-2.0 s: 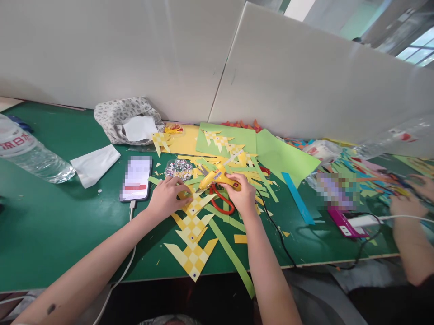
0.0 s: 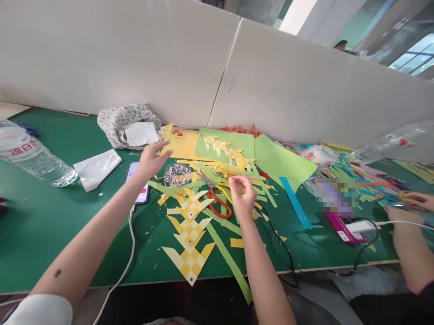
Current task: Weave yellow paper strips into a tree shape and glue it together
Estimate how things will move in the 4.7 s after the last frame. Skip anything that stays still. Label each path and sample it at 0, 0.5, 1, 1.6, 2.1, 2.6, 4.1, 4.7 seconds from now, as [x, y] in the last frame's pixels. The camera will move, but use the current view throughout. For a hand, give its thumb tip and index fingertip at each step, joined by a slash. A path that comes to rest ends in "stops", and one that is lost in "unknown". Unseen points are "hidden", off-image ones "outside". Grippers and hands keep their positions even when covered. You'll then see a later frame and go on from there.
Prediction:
small yellow woven paper piece: [166, 137] [217, 182] [227, 174] [224, 174] [227, 172] [223, 175] [228, 176] [199, 189]
left hand: [172, 154]/[170, 145] [209, 208]/[217, 191] [188, 191]/[185, 182] [190, 192]/[186, 189] [192, 194]/[187, 191] [194, 200]/[192, 202] [193, 202]/[187, 197] [193, 197]/[189, 195]
right hand: [230, 181]/[230, 179] [214, 186]/[215, 186] [229, 177]/[228, 178] [225, 179]/[226, 180] [229, 177]/[226, 178] [224, 180]/[227, 172] [227, 179]/[220, 175] [205, 188]/[205, 194]

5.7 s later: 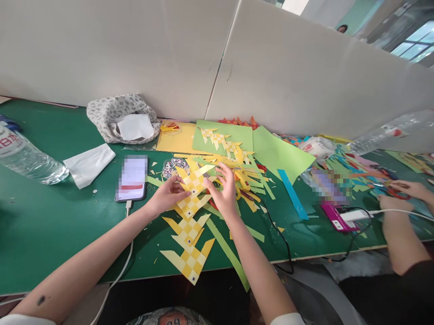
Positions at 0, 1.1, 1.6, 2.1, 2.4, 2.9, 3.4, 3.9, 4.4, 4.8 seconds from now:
long yellow woven paper chain: [189, 234] [192, 226] [192, 226] [194, 222] [194, 215] [192, 215] [187, 200] [186, 198] [193, 201] [196, 192]
small yellow woven paper piece: [194, 179] [191, 176] [192, 176] [190, 173] [184, 170] [183, 168] [168, 159] [166, 156] [174, 162] [169, 161]
long wide green paper strip: [229, 254] [229, 254] [229, 254] [229, 254] [229, 254] [229, 254] [235, 252] [224, 200] [235, 201] [235, 201]
left hand: [192, 193]/[184, 185] [191, 191]/[186, 182] [192, 192]/[187, 179] [191, 189]/[185, 176] [187, 186]/[181, 173] [186, 186]/[179, 175] [175, 172]/[168, 164] [171, 171]/[166, 163] [180, 179]/[172, 169] [175, 181]/[172, 175]
right hand: [207, 180]/[217, 166] [196, 187]/[213, 166] [194, 188]/[212, 165] [199, 184]/[217, 163] [196, 192]/[209, 166] [189, 203]/[196, 175] [215, 194]/[216, 184] [234, 216]/[227, 210] [190, 192]/[195, 176] [201, 204]/[203, 190]

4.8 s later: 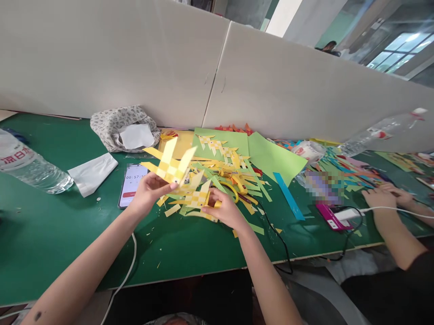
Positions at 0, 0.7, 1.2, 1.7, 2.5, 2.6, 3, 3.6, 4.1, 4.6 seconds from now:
yellow hot glue gun: [236, 180] [236, 180] [236, 180] [236, 180] [234, 177] [234, 177] [244, 170] [241, 170] [238, 167] [242, 167]
long yellow woven paper chain: [196, 196] [183, 180] [183, 179] [185, 179] stops
small yellow woven paper piece: [170, 168] [192, 213] stops
red tassel with string loop: [167, 135] [167, 135] [167, 135] [167, 135] [167, 135] [167, 135] [167, 135] [167, 135] [175, 134] [175, 126]
left hand: [176, 186]/[173, 180] [174, 204]/[187, 206] [181, 205]/[185, 204] [182, 199]/[182, 186] [177, 195]/[174, 200] [180, 199]/[187, 194] [187, 223]/[195, 209] [169, 141]/[168, 145] [171, 130]/[169, 134] [176, 119]/[175, 117]
right hand: [201, 207]/[202, 194] [212, 177]/[197, 169] [205, 195]/[195, 187] [199, 190]/[194, 191] [229, 178]/[239, 174] [229, 178]/[239, 174] [239, 173]/[251, 166] [236, 176]/[249, 171] [234, 173]/[247, 171] [237, 173]/[251, 171]

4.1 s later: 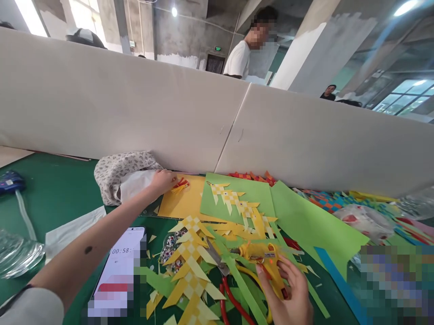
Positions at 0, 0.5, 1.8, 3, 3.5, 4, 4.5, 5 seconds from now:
yellow hot glue gun: [267, 257] [271, 254] [288, 314] stops
red tassel with string loop: [181, 183] [182, 177] outside outside outside outside [184, 308] outside
left hand: [178, 180]/[174, 183] [184, 170]/[183, 167] outside/[173, 315] outside outside outside outside/[182, 324] outside
right hand: [260, 267]/[278, 257] [265, 265]/[283, 256] outside/[204, 315] [227, 317]/[219, 306] outside outside [280, 316]/[266, 294] outside

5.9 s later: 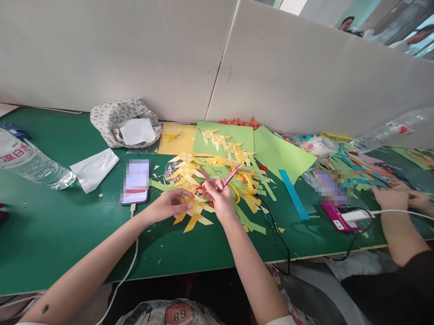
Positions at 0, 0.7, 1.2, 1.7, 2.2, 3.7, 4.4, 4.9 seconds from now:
red tassel with string loop: [199, 192] [199, 192] [203, 189] [188, 180] [183, 183] stops
pink metal tweezers: [231, 176] [229, 177] [234, 178] [225, 180] [225, 181] [214, 185] [198, 191] [193, 195]
left hand: [193, 206]/[192, 199] [192, 202]/[187, 192] [195, 213]/[196, 214] [185, 198]/[197, 186] [187, 199]/[197, 186] [185, 195]/[183, 177] [183, 196]/[182, 171] [183, 200]/[183, 173]
right hand: [206, 183]/[220, 189] [203, 187]/[217, 191] [208, 183]/[221, 190] [199, 190]/[213, 196] [195, 198]/[213, 198] [194, 196]/[208, 200] [201, 190]/[197, 197] [198, 194]/[193, 196]

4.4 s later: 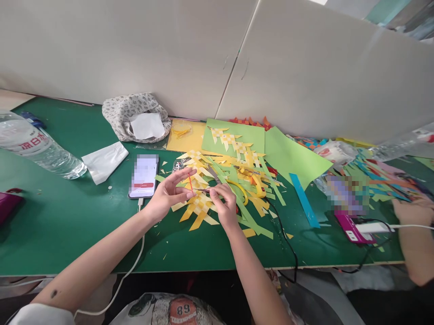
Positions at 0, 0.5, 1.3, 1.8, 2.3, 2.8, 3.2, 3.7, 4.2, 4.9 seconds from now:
red tassel with string loop: [190, 179] [191, 179] [195, 174] [196, 173] [195, 172] [200, 176] [194, 174] [192, 175] [195, 178] [197, 175]
pink metal tweezers: [207, 190] [202, 194] [202, 198] [201, 198] [200, 199] [212, 188] [207, 190] [206, 198] [206, 198] [239, 182]
left hand: [192, 195]/[192, 169] [193, 199]/[193, 171] [192, 205]/[195, 176] [191, 203]/[194, 175] [191, 204]/[194, 175] [193, 206]/[196, 178] [195, 200]/[198, 179] [195, 202]/[199, 184] [196, 208]/[200, 188] [198, 203]/[202, 182]
right hand: [210, 190]/[206, 197] [207, 194]/[202, 196] [207, 196]/[202, 195] [208, 196]/[204, 194] [208, 196]/[204, 197] [216, 192]/[213, 188] [200, 196]/[204, 195] [197, 200]/[208, 199] [199, 198]/[211, 198] [227, 185]/[226, 189]

